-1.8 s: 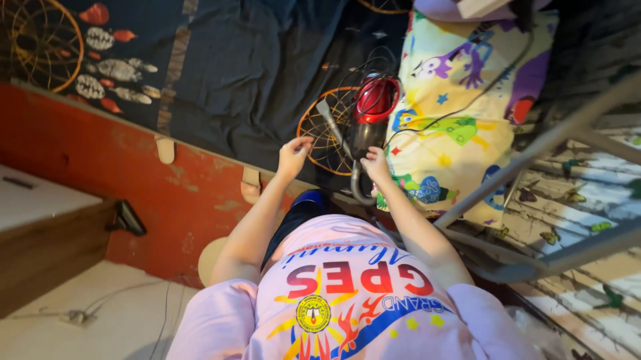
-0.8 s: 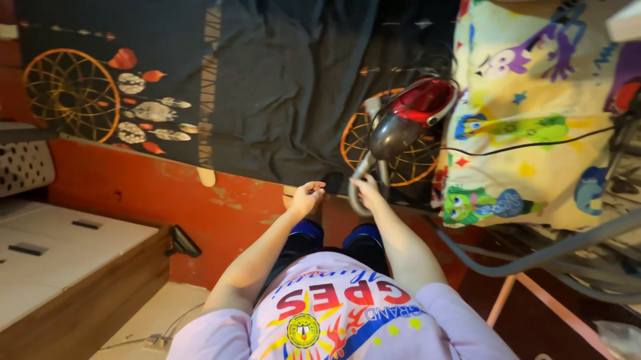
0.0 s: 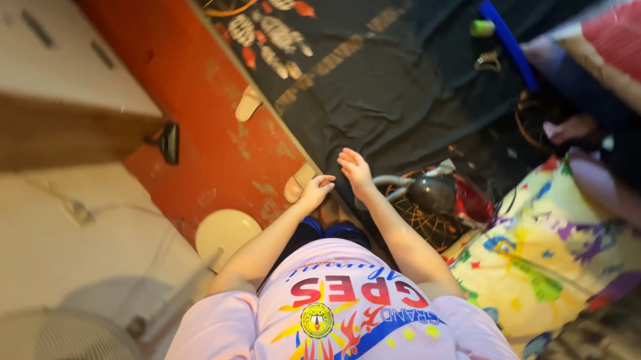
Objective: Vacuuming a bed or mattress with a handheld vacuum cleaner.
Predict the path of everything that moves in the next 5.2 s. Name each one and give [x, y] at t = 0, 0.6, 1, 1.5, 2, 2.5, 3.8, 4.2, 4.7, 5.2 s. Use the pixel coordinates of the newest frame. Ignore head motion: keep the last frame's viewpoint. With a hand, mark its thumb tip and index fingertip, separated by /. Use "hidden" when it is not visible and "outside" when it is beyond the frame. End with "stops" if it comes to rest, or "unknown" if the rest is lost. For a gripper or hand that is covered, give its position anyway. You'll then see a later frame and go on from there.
left hand: [334, 185]/[335, 178] [317, 256]/[318, 250] [298, 268]/[299, 263] [303, 266]/[304, 262] [290, 248]/[291, 244] [289, 214]/[289, 209] [242, 81]/[248, 75] [262, 85]/[269, 85] [306, 138]/[311, 137] [328, 153]/[332, 151]
right hand: [343, 161]/[344, 149] [340, 231]/[336, 225] [323, 249]/[319, 245] [320, 257]/[318, 254] [307, 239]/[304, 236] [304, 206]/[300, 202] [269, 89]/[266, 80] [281, 113]/[285, 104] [309, 165]/[313, 157] [342, 176]/[344, 169]

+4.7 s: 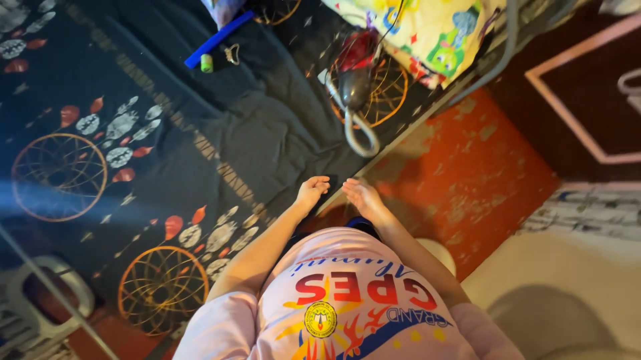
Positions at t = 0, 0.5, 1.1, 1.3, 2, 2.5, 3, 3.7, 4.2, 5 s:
red handheld vacuum cleaner with grey hose: [356, 70] [356, 70] [356, 70] [317, 12] outside [311, 21] [338, 18] [337, 5] outside outside
left hand: [327, 184]/[328, 179] [346, 164]/[345, 160] [323, 127]/[318, 126] [324, 120]/[321, 122] [270, 101]/[267, 99] [278, 82]/[273, 77] [289, 85]/[280, 84] [321, 101]/[307, 91] [308, 64]/[303, 63] [288, 37]/[302, 36]
right hand: [355, 184]/[348, 179] [372, 151]/[366, 148] [363, 85]/[364, 79] [349, 47]/[348, 33] [321, 61]/[323, 50] [335, 107]/[343, 107] [340, 105]/[349, 96] [343, 79]/[353, 59] [346, 66]/[349, 55] [353, 75]/[351, 52]

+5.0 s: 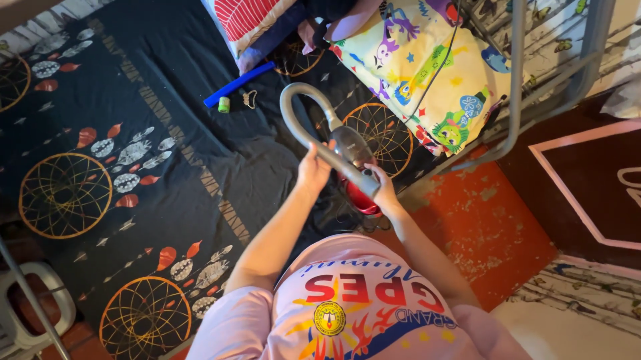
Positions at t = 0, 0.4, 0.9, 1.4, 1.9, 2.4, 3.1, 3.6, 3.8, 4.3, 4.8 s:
red handheld vacuum cleaner with grey hose: [357, 168] [347, 168] [344, 167] [331, 189] [345, 203] [328, 207] [330, 218] [330, 235] [328, 238] [338, 257] [344, 280]
left hand: [310, 143]/[323, 144] [340, 159]/[340, 159] [352, 184]/[344, 183] [331, 205]/[324, 204] [338, 218]/[324, 216] [318, 224]/[303, 220] [314, 238]/[309, 229] [319, 246]/[306, 239] [320, 247]/[307, 243] [331, 265]/[313, 263] [344, 297]/[327, 298]
right hand: [363, 186]/[365, 165] [375, 166]/[356, 163] [361, 168]/[347, 173] [378, 147]/[384, 149] [361, 142]/[366, 123] [400, 162]/[421, 161] [408, 185]/[421, 188] [424, 218]/[423, 226] [416, 216]/[419, 217] [367, 206]/[371, 210] [359, 231]/[356, 228]

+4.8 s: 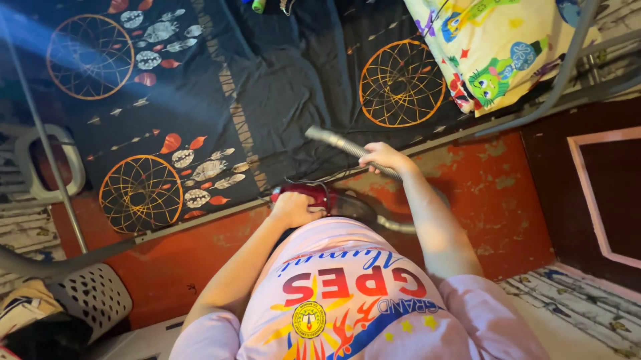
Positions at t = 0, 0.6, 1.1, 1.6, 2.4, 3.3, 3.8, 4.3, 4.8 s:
red handheld vacuum cleaner with grey hose: [330, 202] [308, 172] [324, 140] [341, 115] [374, 57] [346, 33] [324, 50] [325, 54] [334, 46]
left hand: [324, 213]/[307, 212] [297, 181]/[283, 171] [317, 147]/[301, 141] [336, 118]/[314, 115] [370, 54]/[354, 47] [336, 28]/[329, 22] [317, 41]/[314, 38] [322, 40]/[320, 38] [334, 31]/[329, 23]
right hand: [359, 163]/[357, 161] [406, 154]/[408, 158] [364, 121]/[377, 108] [378, 84]/[378, 62] [398, 33]/[407, 17] [372, 16]/[381, 11] [350, 22]/[362, 11] [373, 31]/[383, 19] [385, 22]/[390, 13]

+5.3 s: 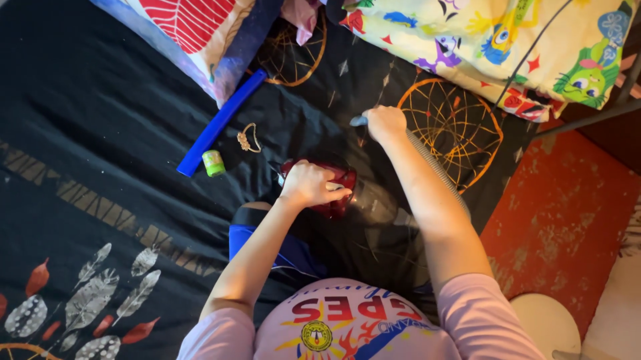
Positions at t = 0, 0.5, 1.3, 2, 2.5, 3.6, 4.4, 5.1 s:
red handheld vacuum cleaner with grey hose: [351, 195] [351, 199] [361, 241] [305, 184] [300, 186] [374, 240] [396, 219] [398, 219]
left hand: [347, 192]/[325, 186] [349, 203]/[325, 197] [358, 242]/[335, 233] [297, 179]/[279, 175] [297, 179]/[280, 172] [382, 241]/[374, 226] [405, 211]/[393, 201] [407, 213]/[392, 204]
right hand: [373, 120]/[366, 120] [397, 160]/[388, 157] [388, 169]/[377, 150] [300, 100]/[294, 100] [318, 121]/[316, 122] [404, 209]/[398, 208] [465, 145]/[461, 139] [457, 175]/[456, 175]

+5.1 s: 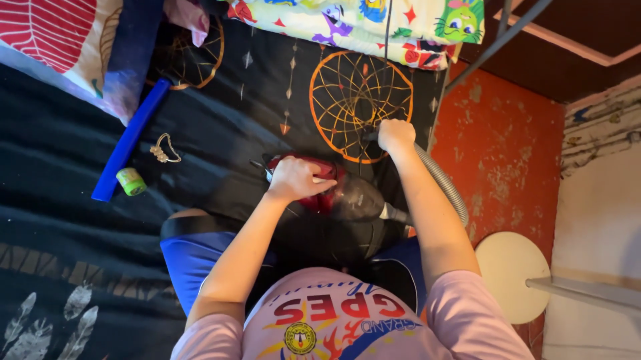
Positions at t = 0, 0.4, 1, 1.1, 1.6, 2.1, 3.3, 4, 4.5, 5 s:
red handheld vacuum cleaner with grey hose: [335, 191] [337, 194] [367, 222] [373, 215] [383, 178] [379, 180] [359, 245] [330, 265] [344, 202] [343, 209]
left hand: [333, 183]/[319, 178] [334, 196]/[313, 189] [365, 215]/[349, 204] [374, 208]/[361, 195] [384, 171]/[364, 167] [380, 176]/[357, 175] [358, 253]/[338, 240] [325, 259]/[302, 257] [337, 193]/[317, 197] [336, 210]/[317, 211]
right hand: [386, 133]/[386, 134] [398, 165]/[398, 163] [441, 141]/[435, 134] [441, 124]/[440, 117] [429, 82]/[435, 72] [425, 105]/[428, 104] [402, 199]/[403, 195] [399, 192]/[393, 185] [398, 115]/[401, 114] [391, 137]/[393, 135]

